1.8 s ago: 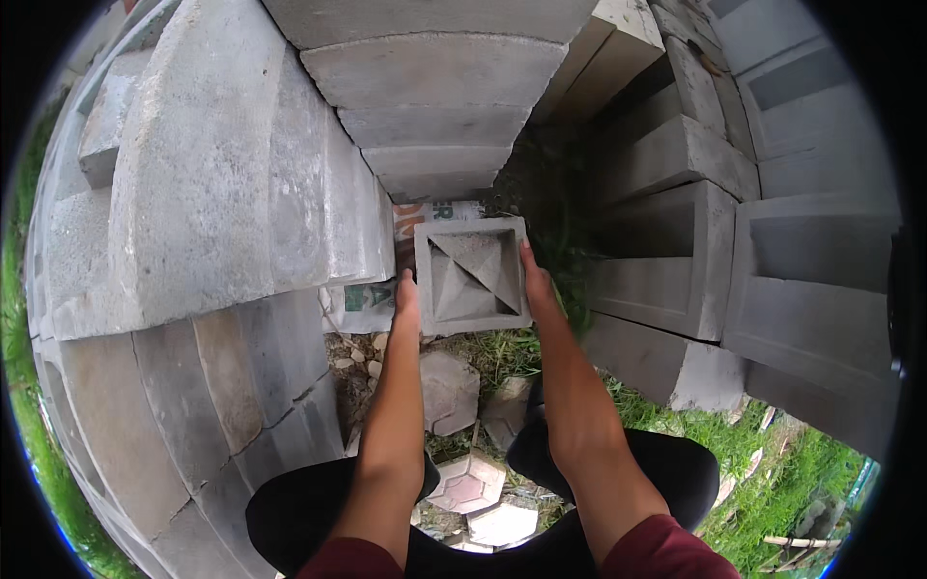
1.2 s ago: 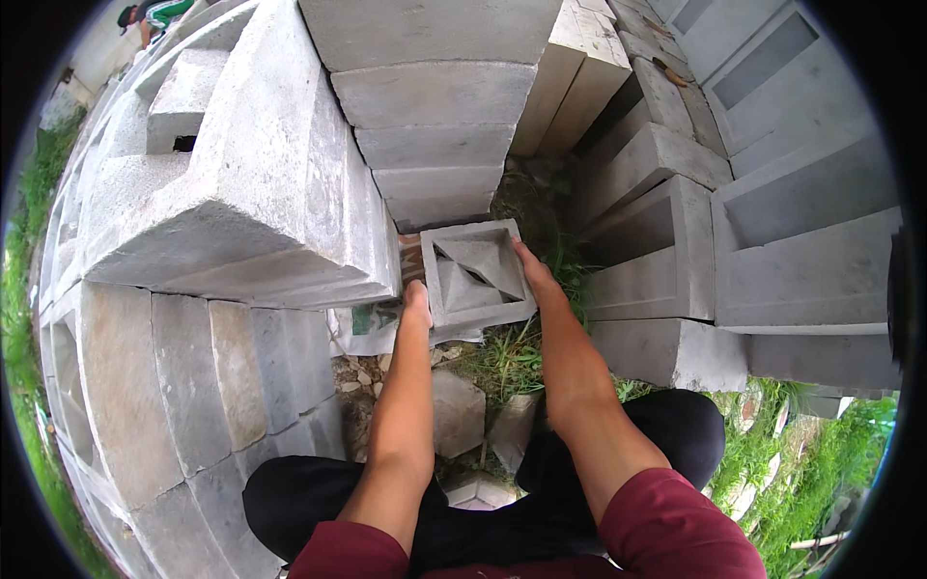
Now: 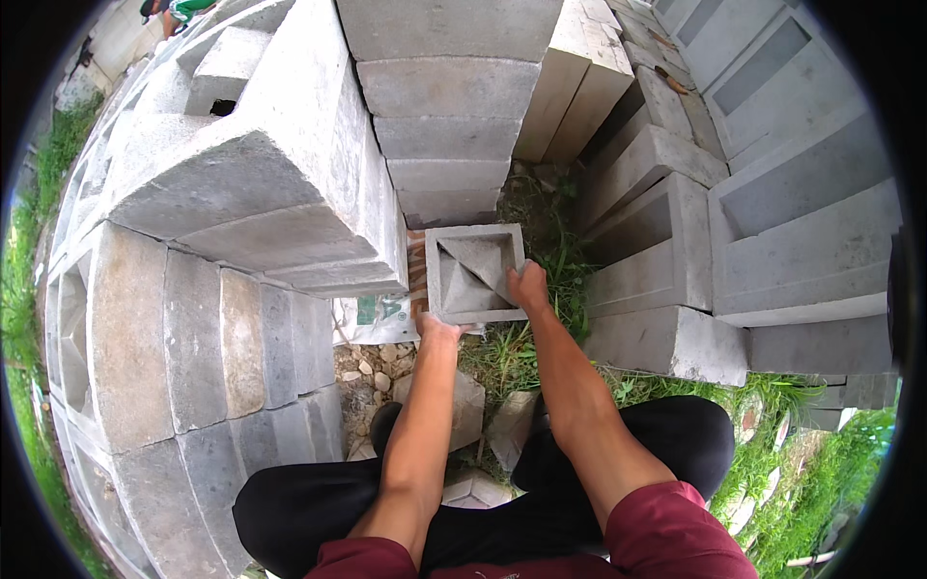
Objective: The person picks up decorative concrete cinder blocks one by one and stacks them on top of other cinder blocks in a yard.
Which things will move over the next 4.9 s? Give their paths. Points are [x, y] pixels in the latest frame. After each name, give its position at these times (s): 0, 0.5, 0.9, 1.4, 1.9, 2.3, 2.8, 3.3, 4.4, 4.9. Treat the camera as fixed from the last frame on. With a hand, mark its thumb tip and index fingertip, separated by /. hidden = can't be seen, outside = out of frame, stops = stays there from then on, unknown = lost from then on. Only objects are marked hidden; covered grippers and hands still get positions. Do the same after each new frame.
square gray concrete block with diamond pattern: [475, 272] [464, 258] [462, 261] [462, 260] [455, 259] [455, 258] [453, 259] [466, 261] [454, 259] [454, 259]
left hand: [425, 299]/[447, 286] [412, 298]/[427, 285] [408, 308]/[422, 297] [412, 296]/[431, 279] [407, 302]/[422, 288] [404, 288]/[430, 259] [397, 304]/[419, 288] [422, 309]/[433, 305] [468, 340]/[467, 330] [472, 343]/[471, 330]
right hand: [509, 268]/[520, 271] [498, 255]/[510, 260] [495, 259]/[507, 262] [497, 250]/[506, 254] [491, 250]/[500, 253] [487, 242]/[497, 246] [499, 244]/[493, 248] [500, 263]/[510, 266] [488, 259]/[501, 261] [490, 259]/[501, 259]

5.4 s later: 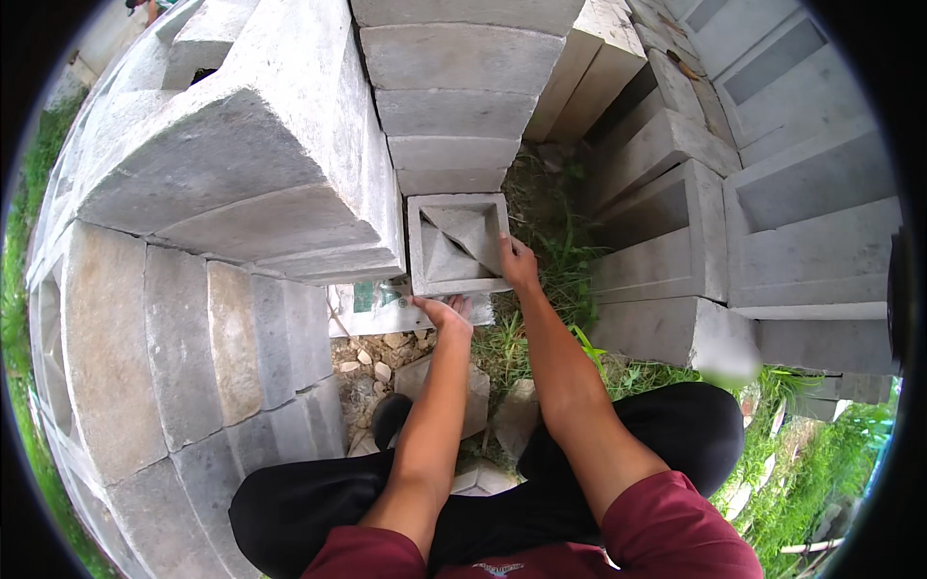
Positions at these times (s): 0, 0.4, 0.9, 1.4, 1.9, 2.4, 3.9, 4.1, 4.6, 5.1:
square gray concrete block with diamond pattern: [459, 242] [459, 240] [448, 240] [454, 247] [475, 206] [475, 206] hidden hidden hidden hidden
left hand: [413, 297]/[436, 293] [407, 293]/[435, 292] [396, 290]/[403, 291] [406, 284]/[413, 296] [385, 325]/[404, 322] unknown
right hand: [503, 232]/[503, 236] [510, 230]/[501, 239] [500, 228]/[491, 240] [505, 242]/[505, 247] [563, 299]/[577, 286] unknown

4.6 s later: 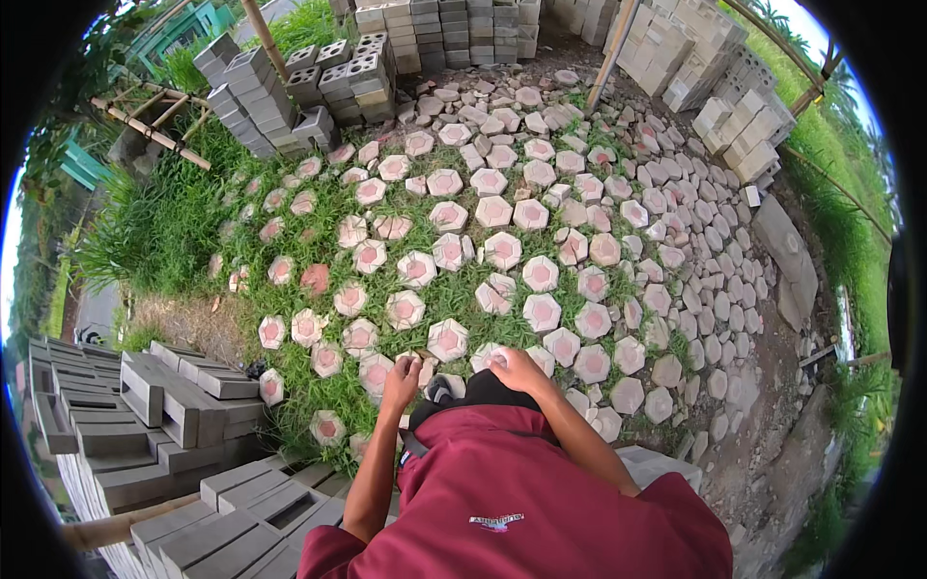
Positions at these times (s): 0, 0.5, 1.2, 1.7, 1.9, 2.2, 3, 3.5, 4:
left hand: [419, 361]/[416, 364] [447, 289]/[448, 300] [501, 148]/[502, 158] [480, 78]/[477, 87] [482, 64]/[482, 72] [480, 50]/[483, 57] [486, 27]/[490, 32] [478, 38]/[483, 43] [486, 18]/[489, 26]
right hand: [491, 362]/[497, 357] [503, 284]/[508, 284] [535, 150]/[537, 157] [524, 76]/[528, 81] [518, 65]/[521, 71] [510, 44]/[511, 49] [506, 27]/[507, 33] [497, 28]/[496, 33] [512, 15]/[515, 19]

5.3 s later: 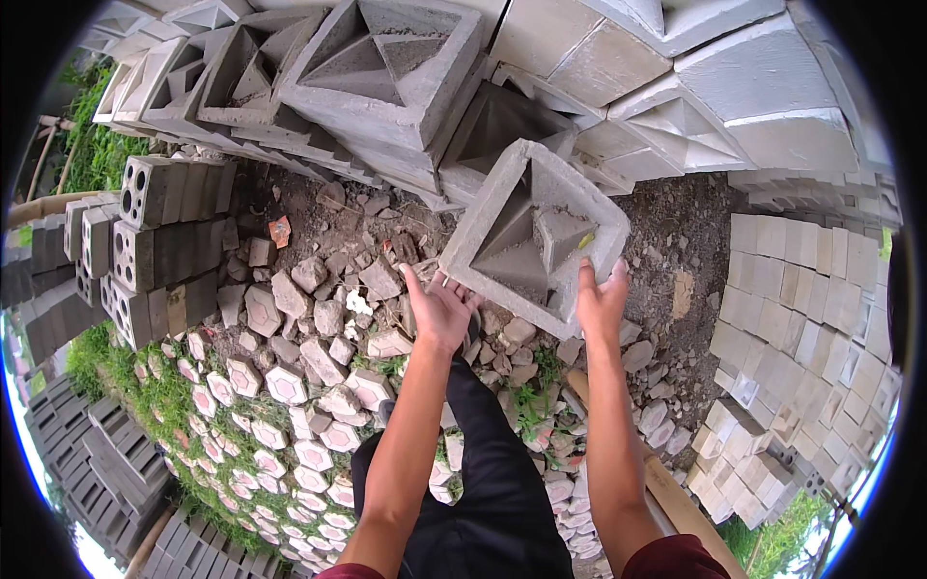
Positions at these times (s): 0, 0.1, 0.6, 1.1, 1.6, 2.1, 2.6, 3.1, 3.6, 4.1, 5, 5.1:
square gray concrete block with diamond pattern: [536, 237] [522, 276] [394, 431] [329, 503] outside outside outside outside outside outside outside outside
left hand: [403, 265]/[461, 255] [406, 269]/[457, 270] [329, 409]/[360, 392] [297, 509]/[308, 488] outside outside outside outside outside outside outside outside
right hand: [586, 260]/[605, 250] [576, 291]/[594, 276] [438, 413]/[457, 372] [322, 467]/[328, 456] outside outside outside outside outside outside outside outside

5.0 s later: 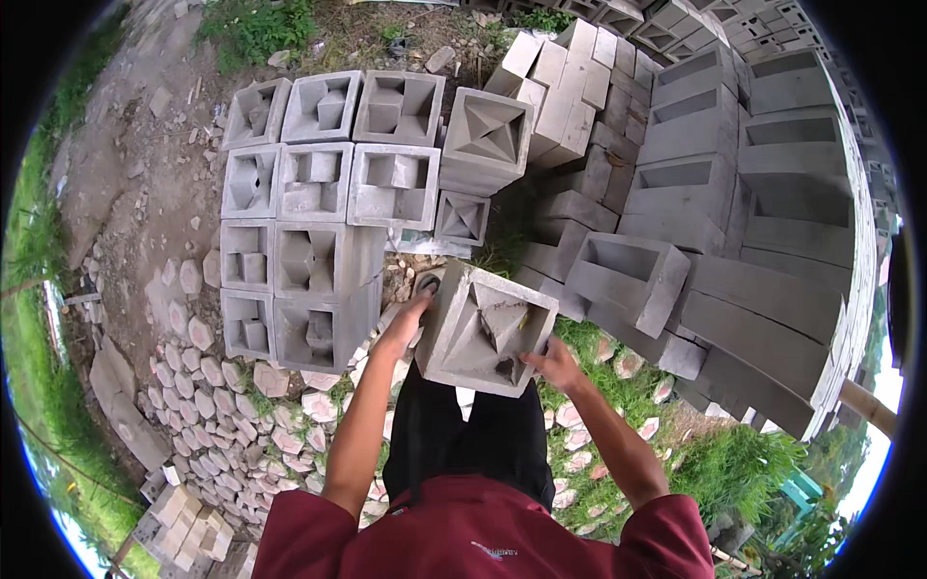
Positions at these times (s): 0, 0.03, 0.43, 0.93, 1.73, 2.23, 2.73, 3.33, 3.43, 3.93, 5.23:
square gray concrete block with diamond pattern: [488, 330] [488, 315] [475, 241] [469, 223] [464, 218] [462, 220] [467, 207] [467, 207] [467, 207] hidden hidden
left hand: [420, 301]/[429, 297] [412, 291]/[422, 291] [427, 260]/[439, 248] [429, 241]/[438, 231] [426, 234]/[434, 225] [429, 236]/[439, 231] [440, 246]/[452, 252] [494, 200]/[508, 211] [520, 211]/[528, 225] [593, 329]/[579, 334] [534, 569]/[525, 563]
right hand: [524, 358]/[528, 349] [522, 344]/[525, 335] [498, 260]/[500, 254] [487, 233]/[488, 226] [483, 229]/[485, 224] [485, 227]/[490, 221] [488, 253]/[492, 244] [595, 300]/[592, 290] [603, 316]/[600, 307] [569, 441]/[570, 433] [490, 563]/[489, 559]

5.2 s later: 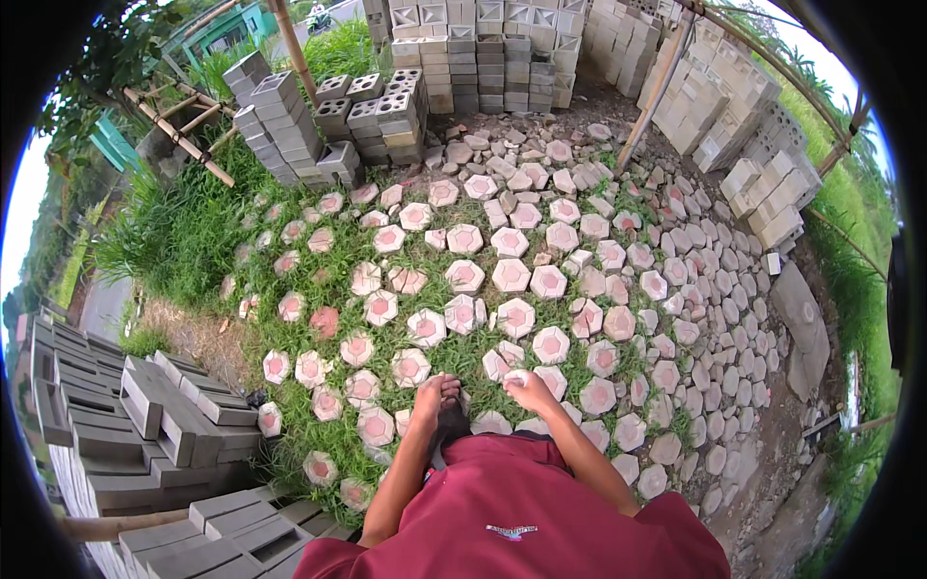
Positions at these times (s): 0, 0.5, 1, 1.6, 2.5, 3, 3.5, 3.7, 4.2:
left hand: [440, 375]/[451, 377] [439, 290]/[448, 297] [489, 196]/[495, 204] [519, 137]/[521, 145] unknown
right hand: [502, 385]/[501, 381] [513, 310]/[512, 309] [548, 205]/[547, 206] [559, 161]/[559, 165] [540, 97]/[539, 102] [545, 74]/[545, 77] [530, 54]/[530, 54] [515, 47]/[515, 44] [506, 53]/[509, 50]

